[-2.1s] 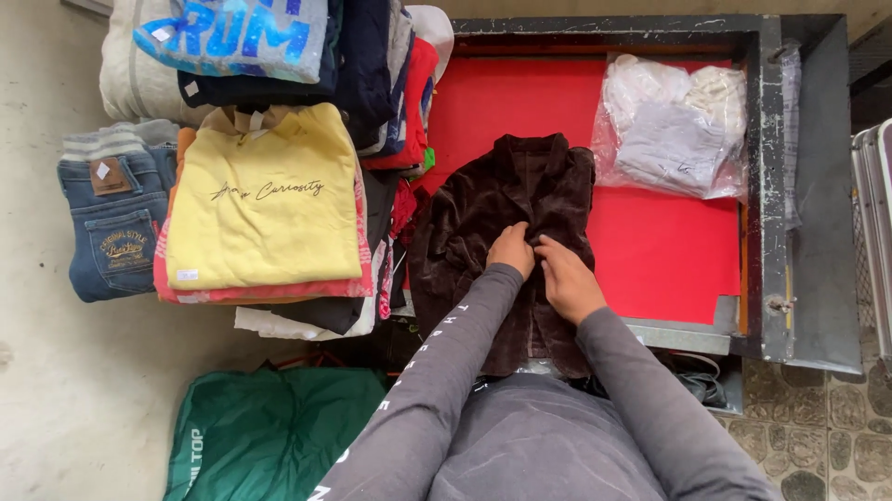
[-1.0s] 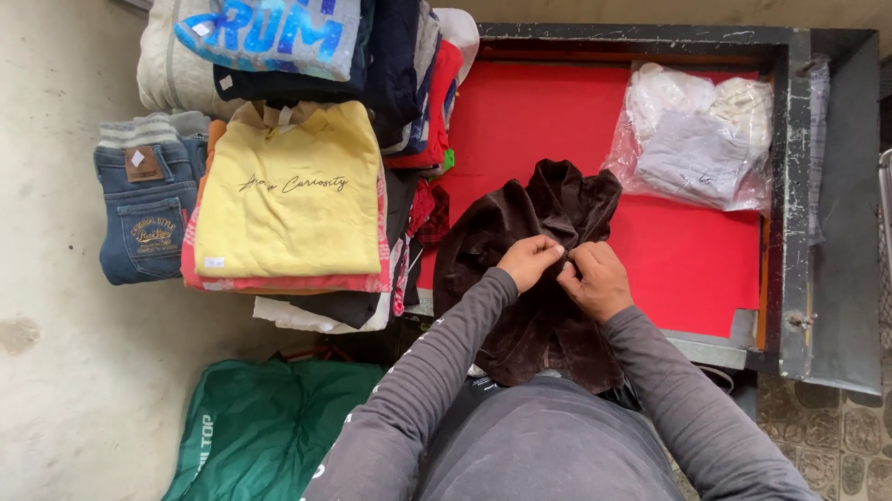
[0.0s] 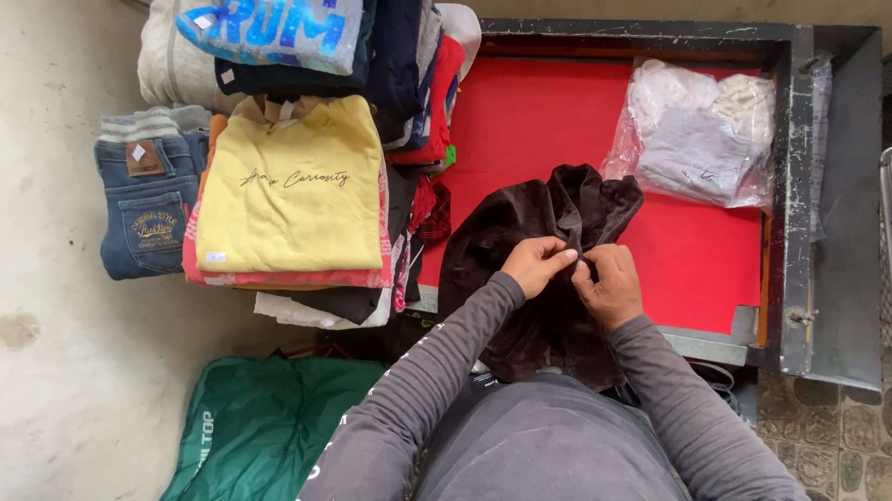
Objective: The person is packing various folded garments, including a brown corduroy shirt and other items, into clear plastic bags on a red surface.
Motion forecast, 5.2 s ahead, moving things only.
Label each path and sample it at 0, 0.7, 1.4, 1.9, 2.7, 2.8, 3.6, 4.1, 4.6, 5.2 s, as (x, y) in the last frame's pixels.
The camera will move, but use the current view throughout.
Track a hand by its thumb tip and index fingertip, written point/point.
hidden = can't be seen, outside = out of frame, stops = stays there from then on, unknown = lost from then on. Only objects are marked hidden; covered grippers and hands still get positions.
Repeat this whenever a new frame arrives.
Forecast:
brown corduroy shirt: (538, 271) (522, 285) (539, 307) (525, 272) (570, 264) (573, 259) (584, 246) (624, 148) (576, 242) (576, 192)
plastic bag of white and grey garments: (694, 134) (694, 134) (698, 118) (690, 97) stops
left hand: (575, 253)/(574, 255) (560, 235)/(554, 195) (532, 286)/(513, 260) (499, 210)/(510, 188) (480, 308)/(480, 310) (487, 249)/(487, 248) (546, 199)/(563, 185) (551, 101)/(514, 64) (514, 168)/(511, 168) (532, 292)/(526, 276)
right hand: (582, 261)/(585, 257) (543, 301)/(542, 276) (677, 189)/(712, 168) (568, 302)/(550, 256) (623, 321)/(621, 306) (632, 272)/(634, 265) (650, 224)/(657, 222) (682, 151)/(677, 142) (658, 220)/(666, 222) (613, 267)/(619, 246)

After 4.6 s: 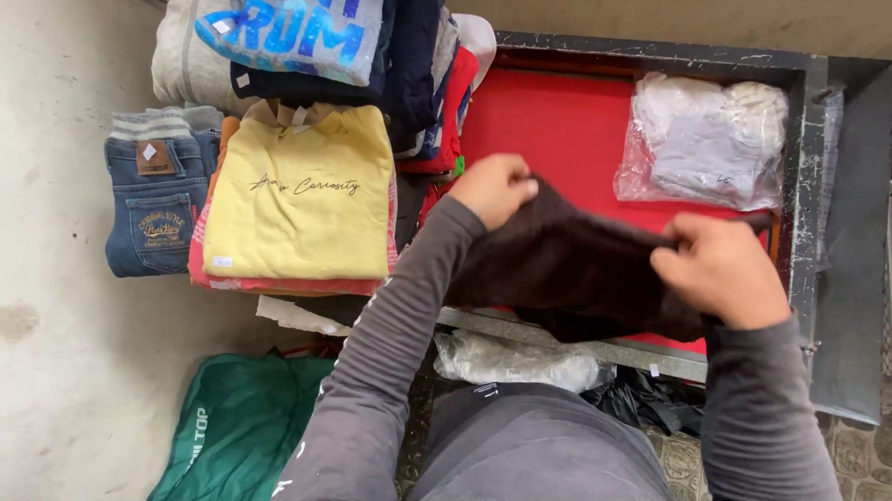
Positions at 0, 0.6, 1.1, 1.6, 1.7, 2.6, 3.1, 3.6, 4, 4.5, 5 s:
brown corduroy shirt: (583, 264) (583, 210) (576, 257) (582, 252) (579, 256) (581, 255) (581, 256) (579, 256) (581, 255) (580, 239) (582, 242)
left hand: (524, 188)/(521, 188) (534, 309)/(529, 292) (525, 270)/(518, 238) (545, 309)/(543, 269) (514, 309)/(508, 268) (505, 331)/(499, 326) (497, 320)/(497, 317) (493, 274)/(488, 273) (506, 302)/(520, 288) (517, 282)/(503, 270) (501, 272)/(489, 279)
right hand: (667, 250)/(676, 252) (617, 287)/(623, 266) (596, 283)/(610, 257) (560, 304)/(569, 268) (600, 308)/(615, 273) (640, 338)/(639, 332) (627, 347)/(627, 337) (639, 305)/(650, 305) (594, 382)/(591, 353) (624, 314)/(636, 290) (653, 323)/(673, 324)

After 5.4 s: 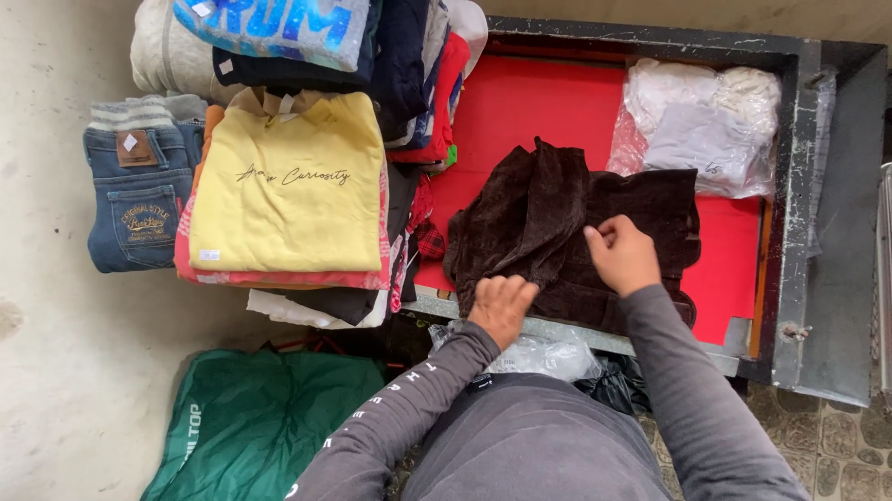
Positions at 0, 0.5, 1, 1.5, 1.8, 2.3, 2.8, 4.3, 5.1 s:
brown corduroy shirt: (571, 239) (568, 242) (576, 242) (576, 247) (573, 248) (573, 250) (572, 262) stops
left hand: (521, 294)/(528, 281) (538, 334)/(543, 291) (506, 284)/(494, 263) (489, 275)/(488, 264) (488, 283)/(491, 271) (501, 193)/(487, 161) (503, 198)/(509, 188) (523, 267)/(543, 257) (518, 266)/(545, 250)
right hand: (589, 236)/(603, 231) (587, 198)/(598, 184) (663, 254)/(667, 250) (666, 287)/(666, 288) (659, 309)/(687, 291) (657, 210)/(648, 177) (672, 259)/(665, 244) (592, 228)/(615, 198) (682, 228)/(700, 197)

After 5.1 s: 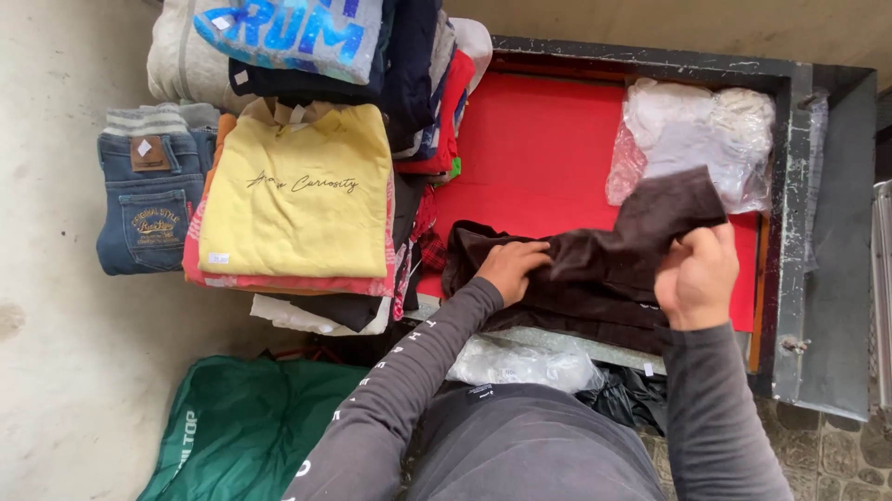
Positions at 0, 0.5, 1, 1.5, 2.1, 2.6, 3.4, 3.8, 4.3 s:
brown corduroy shirt: (574, 276) (564, 280) (581, 282) (575, 283) (578, 282) (578, 285) (610, 283) (590, 277) (586, 276)
left hand: (520, 272)/(547, 257) (596, 313)/(596, 307) (526, 284)/(531, 280) (522, 246)/(514, 246) (554, 306)/(565, 272) (509, 272)/(509, 271) (546, 290)/(550, 261) (554, 234)/(542, 222) (553, 246)/(539, 229)
right hand: (682, 236)/(700, 206) (623, 290)/(627, 238) (727, 254)/(728, 255) (701, 288)/(710, 296) (668, 278)/(702, 293) (698, 280)/(699, 281) (689, 280)/(730, 268) (562, 300)/(570, 271) (605, 333)/(576, 287)

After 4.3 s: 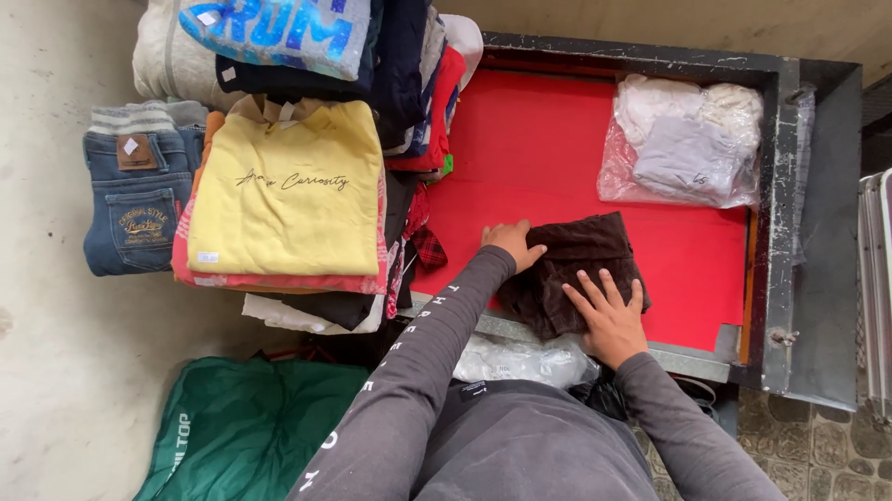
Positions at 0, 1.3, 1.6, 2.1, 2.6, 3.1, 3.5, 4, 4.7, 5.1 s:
brown corduroy shirt: (574, 273) (574, 257) (576, 257) (586, 263) (586, 254) stops
clear plastic bag: hidden hidden hidden hidden hidden (546, 349) (567, 353) (618, 334) (584, 239) (547, 232)
left hand: (541, 244)/(528, 228) (540, 227)/(529, 223) (548, 241)/(549, 228) (542, 232)/(523, 241) (523, 243)/(512, 245) (540, 319)/(535, 300) (539, 378)/(542, 358) (550, 358)/(542, 361) (533, 285)/(544, 269) (519, 258)/(511, 236)
right hand: (594, 330)/(565, 284) (595, 252)/(605, 252) (623, 246)/(625, 258) (631, 263)/(641, 267) (611, 254)/(628, 255) (570, 354)/(577, 354) (605, 310)/(600, 317) (724, 281)/(713, 294) (797, 218)/(730, 201) (545, 288)/(557, 281)

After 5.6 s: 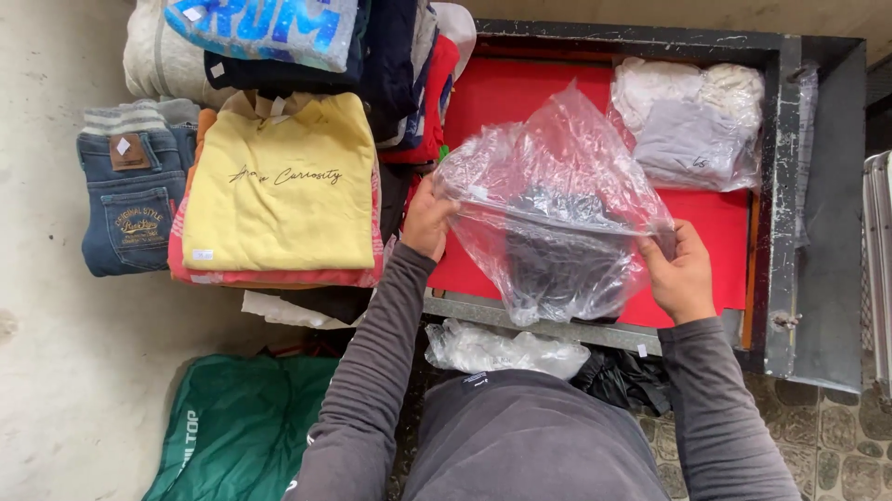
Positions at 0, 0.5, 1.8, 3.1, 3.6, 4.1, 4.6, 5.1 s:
brown corduroy shirt: (564, 256) (564, 256) (564, 256) (564, 256) (564, 256) (546, 259) (583, 254) (628, 291)
clear plastic bag: (555, 206) (589, 140) (528, 194) (549, 193) (547, 191) (535, 181) stops
left hand: (464, 200)/(453, 168) (485, 233)/(494, 251) (464, 239)/(460, 247) (511, 270)/(504, 264) (492, 270)/(500, 265) (484, 218)/(499, 193) (483, 219)/(486, 183) (496, 223)/(492, 185)
right hand: (646, 234)/(654, 227) (682, 210)/(671, 196) (596, 270)/(592, 263) (621, 273)/(655, 259) (672, 251)/(694, 231) (602, 255)/(618, 253) (591, 280)/(598, 248) (641, 313)/(659, 274)

